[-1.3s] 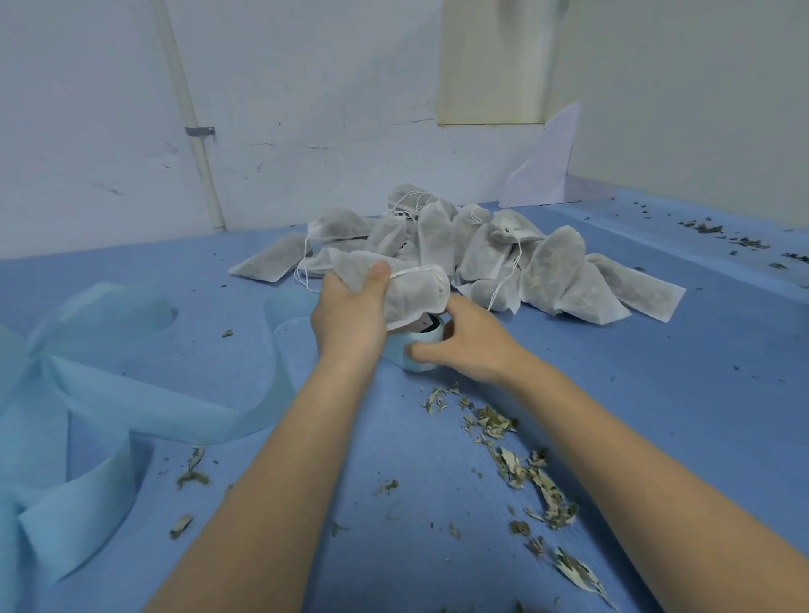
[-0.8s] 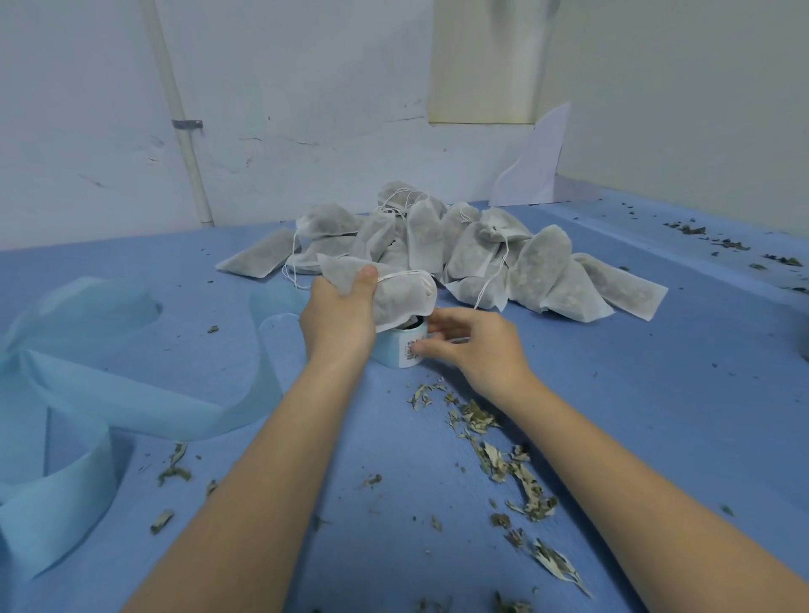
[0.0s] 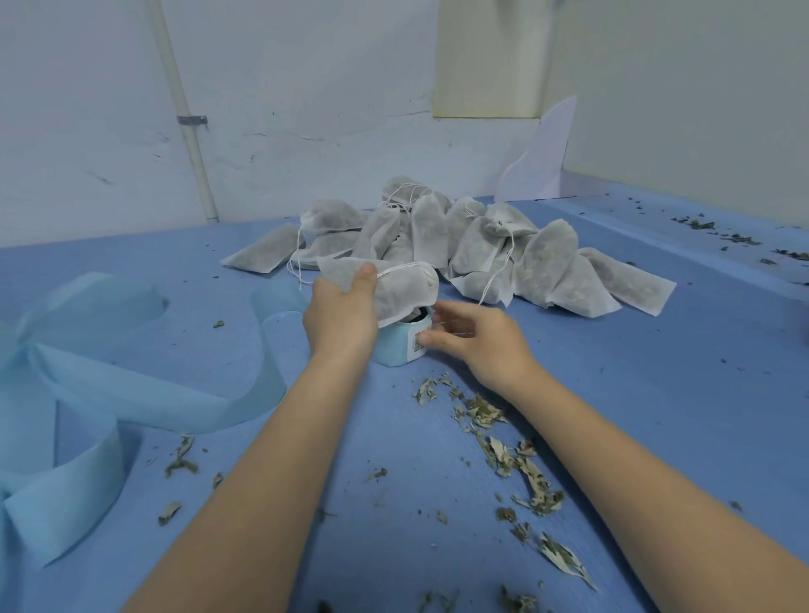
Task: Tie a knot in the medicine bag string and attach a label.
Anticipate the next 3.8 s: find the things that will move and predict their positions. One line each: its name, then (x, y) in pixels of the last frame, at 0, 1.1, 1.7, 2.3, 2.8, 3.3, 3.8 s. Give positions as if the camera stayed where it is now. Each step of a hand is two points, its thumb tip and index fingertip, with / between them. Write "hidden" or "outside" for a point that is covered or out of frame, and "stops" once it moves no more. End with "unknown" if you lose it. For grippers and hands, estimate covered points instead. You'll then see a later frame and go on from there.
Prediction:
white drawstring medicine bag: (386, 288) (385, 288) (390, 284) (419, 281) (424, 278) (422, 280) (403, 277)
white barcode label: (418, 340) (421, 338) (388, 355) (435, 287) (445, 273) (438, 279) (403, 255)
left hand: (363, 260)/(348, 276) (358, 261)/(344, 281) (368, 256)/(354, 272) (421, 266)/(416, 258) (465, 298)/(430, 263) (437, 262)/(437, 265) (422, 263)/(401, 266)
right hand: (416, 338)/(420, 305) (408, 339)/(433, 333) (380, 370)/(400, 354) (430, 276)/(447, 273) (449, 260)/(460, 249) (442, 255)/(445, 247) (430, 287)/(460, 263)

